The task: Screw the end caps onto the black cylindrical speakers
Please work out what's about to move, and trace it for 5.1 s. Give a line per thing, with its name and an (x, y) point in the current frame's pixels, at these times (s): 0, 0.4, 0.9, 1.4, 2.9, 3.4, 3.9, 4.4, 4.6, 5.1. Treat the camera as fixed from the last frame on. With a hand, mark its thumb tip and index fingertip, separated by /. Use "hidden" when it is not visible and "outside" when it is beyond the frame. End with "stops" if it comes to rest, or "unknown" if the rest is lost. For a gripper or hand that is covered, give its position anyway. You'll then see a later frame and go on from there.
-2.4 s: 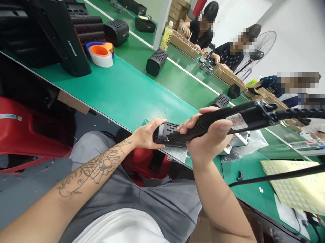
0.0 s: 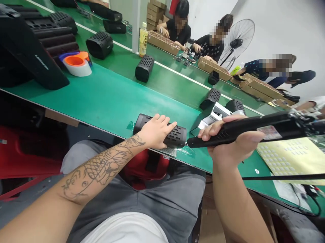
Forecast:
black corded electric screwdriver: (246, 130) (228, 124) (224, 126) (229, 127) (197, 115) (194, 115) (245, 116) (253, 123) (222, 116) (168, 105)
black cylindrical speaker: (160, 132) (160, 132) (160, 131) (160, 131) (156, 134) (155, 134) (165, 134) (165, 135) (160, 135) (152, 136)
left hand: (165, 144)/(175, 123) (166, 144)/(175, 123) (166, 144)/(175, 123) (166, 144)/(174, 123) (168, 122)/(165, 117) (168, 121)/(164, 118) (168, 121)/(165, 121) (169, 125)/(169, 120) (168, 126)/(168, 119) (164, 119)/(163, 120)
right hand: (265, 129)/(225, 123) (231, 123)/(208, 124) (226, 128)/(206, 125) (242, 123)/(214, 122) (189, 113)/(182, 116) (186, 114)/(180, 117) (252, 101)/(241, 111) (280, 107)/(243, 112) (244, 104)/(202, 106) (157, 103)/(156, 107)

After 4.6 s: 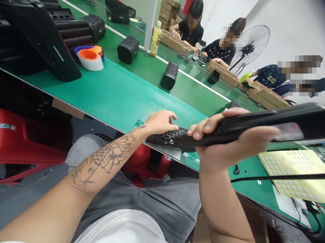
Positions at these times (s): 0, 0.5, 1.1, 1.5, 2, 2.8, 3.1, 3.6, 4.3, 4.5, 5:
black corded electric screwdriver: (249, 128) (190, 111) (184, 114) (265, 122) (262, 135) (266, 151) (290, 166) (248, 137) (237, 131) (236, 133) (251, 133)
black cylindrical speaker: (170, 138) (159, 137) (157, 136) (177, 132) (205, 94) (209, 97) stops
black cylindrical speaker: (170, 76) (170, 76) (170, 76) (170, 76) (170, 76) (202, 71) (175, 122) (170, 132) (168, 131) (169, 132) (172, 132)
left hand: (176, 128)/(176, 121) (172, 121)/(171, 122) (175, 115)/(170, 118) (150, 142)/(161, 124) (192, 108)/(191, 93) (171, 93)/(166, 78) (149, 133)/(154, 113) (148, 141)/(155, 121) (149, 142)/(155, 120) (149, 142)/(155, 120) (151, 141)/(155, 117)
right hand: (280, 120)/(224, 115) (181, 108)/(173, 111) (174, 114)/(169, 112) (274, 106)/(258, 117) (265, 126)/(250, 129) (288, 153)/(258, 144) outside/(292, 153) (255, 134)/(229, 130) (234, 130)/(218, 129) (233, 133)/(217, 128) (268, 125)/(234, 122)

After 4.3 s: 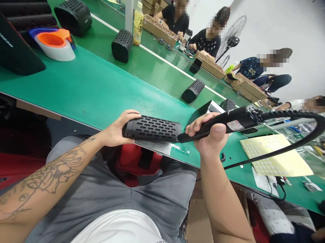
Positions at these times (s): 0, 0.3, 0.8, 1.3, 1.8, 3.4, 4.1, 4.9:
black corded electric screwdriver: (221, 124) (221, 126) (234, 125) (237, 122) (234, 123) (237, 121) (182, 111) (165, 113)
left hand: (136, 140)/(141, 117) (136, 141)/(141, 117) (139, 139)/(140, 113) (140, 140)/(138, 111) (141, 140)/(140, 113) (141, 142)/(143, 113) (145, 143)/(146, 115) (146, 143)/(147, 117)
right hand: (218, 124)/(204, 123) (217, 127)/(202, 122) (249, 117)/(219, 114) (241, 110)/(233, 116) (244, 117)/(209, 113) (241, 109)/(234, 117) (171, 112)/(163, 106) (145, 119)/(149, 118)

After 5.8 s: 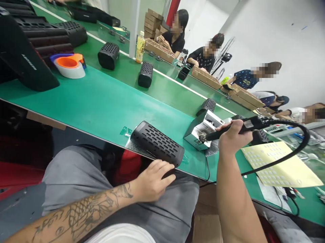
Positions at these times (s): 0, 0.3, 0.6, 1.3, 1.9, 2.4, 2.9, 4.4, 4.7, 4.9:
black corded electric screwdriver: (222, 130) (232, 131) (249, 142) (220, 135) (215, 135) (239, 124) (239, 132) (195, 129) (192, 130) (196, 130)
left hand: (163, 182)/(176, 176) (159, 154)/(169, 134) (161, 150)/(166, 129) (162, 149)/(166, 129) (163, 150)/(166, 128) (166, 150)/(165, 128) (160, 129)/(150, 133) stops

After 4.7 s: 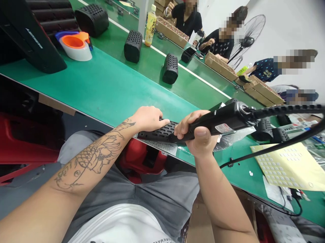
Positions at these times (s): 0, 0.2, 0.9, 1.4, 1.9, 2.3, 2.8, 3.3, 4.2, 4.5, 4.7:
black corded electric screwdriver: (214, 122) (218, 123) (256, 130) (265, 132) (195, 116) (185, 109) (178, 109) (250, 114) (259, 141) (259, 139) (281, 145)
black cylindrical speaker: (161, 131) (163, 131) (168, 133) (165, 133) (153, 133) (150, 133) (151, 134) (163, 129) (210, 85) (211, 94) (211, 94)
black cylindrical speaker: (171, 68) (171, 68) (171, 68) (171, 68) (171, 68) (171, 68) (171, 68) (171, 68) (171, 68) (171, 68) (223, 45)
left hand: (170, 121)/(160, 124) (169, 120)/(159, 123) (169, 120)/(158, 124) (167, 121)/(161, 123) (165, 123)/(162, 125) (165, 125)/(161, 127) (164, 127)/(161, 130) (152, 134)/(159, 119) (206, 95)/(200, 85) (194, 86)/(181, 76) (190, 83)/(180, 74)
right hand: (196, 126)/(192, 122) (207, 123)/(197, 121) (256, 115)/(249, 122) (277, 120)/(261, 123) (185, 110)/(176, 108) (169, 103)/(170, 107) (158, 120)/(160, 113) (235, 99)/(223, 105) (280, 138)/(267, 136) (277, 135)/(263, 132) (296, 142)/(276, 138)

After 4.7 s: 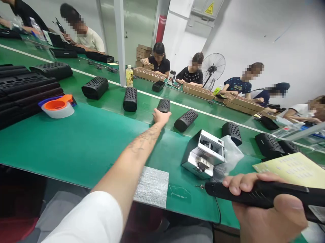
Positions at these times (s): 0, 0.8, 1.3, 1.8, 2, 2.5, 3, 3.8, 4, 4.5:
black corded electric screwdriver: (267, 193) (218, 201) (197, 185) (193, 190) (195, 192) (245, 159) (240, 166) (174, 189) (168, 187) (161, 188)
black cylindrical speaker: (163, 107) (137, 179) (137, 177) (137, 177) (136, 178) (142, 177) (142, 179) (134, 182) stops
left hand: (170, 115)/(159, 109) (114, 188)/(129, 156) (114, 188)/(129, 156) (115, 188)/(128, 155) (114, 188)/(129, 155) (119, 188)/(128, 156) (130, 191)/(128, 152) (131, 191)/(131, 153) stops
right hand: (279, 191)/(259, 180) (216, 199)/(202, 178) (183, 188)/(183, 176) (178, 196)/(179, 182) (176, 197)/(178, 183) (238, 145)/(230, 150) (236, 152)/(231, 155) (156, 191)/(163, 173) (150, 189)/(160, 173) (137, 198)/(151, 182)

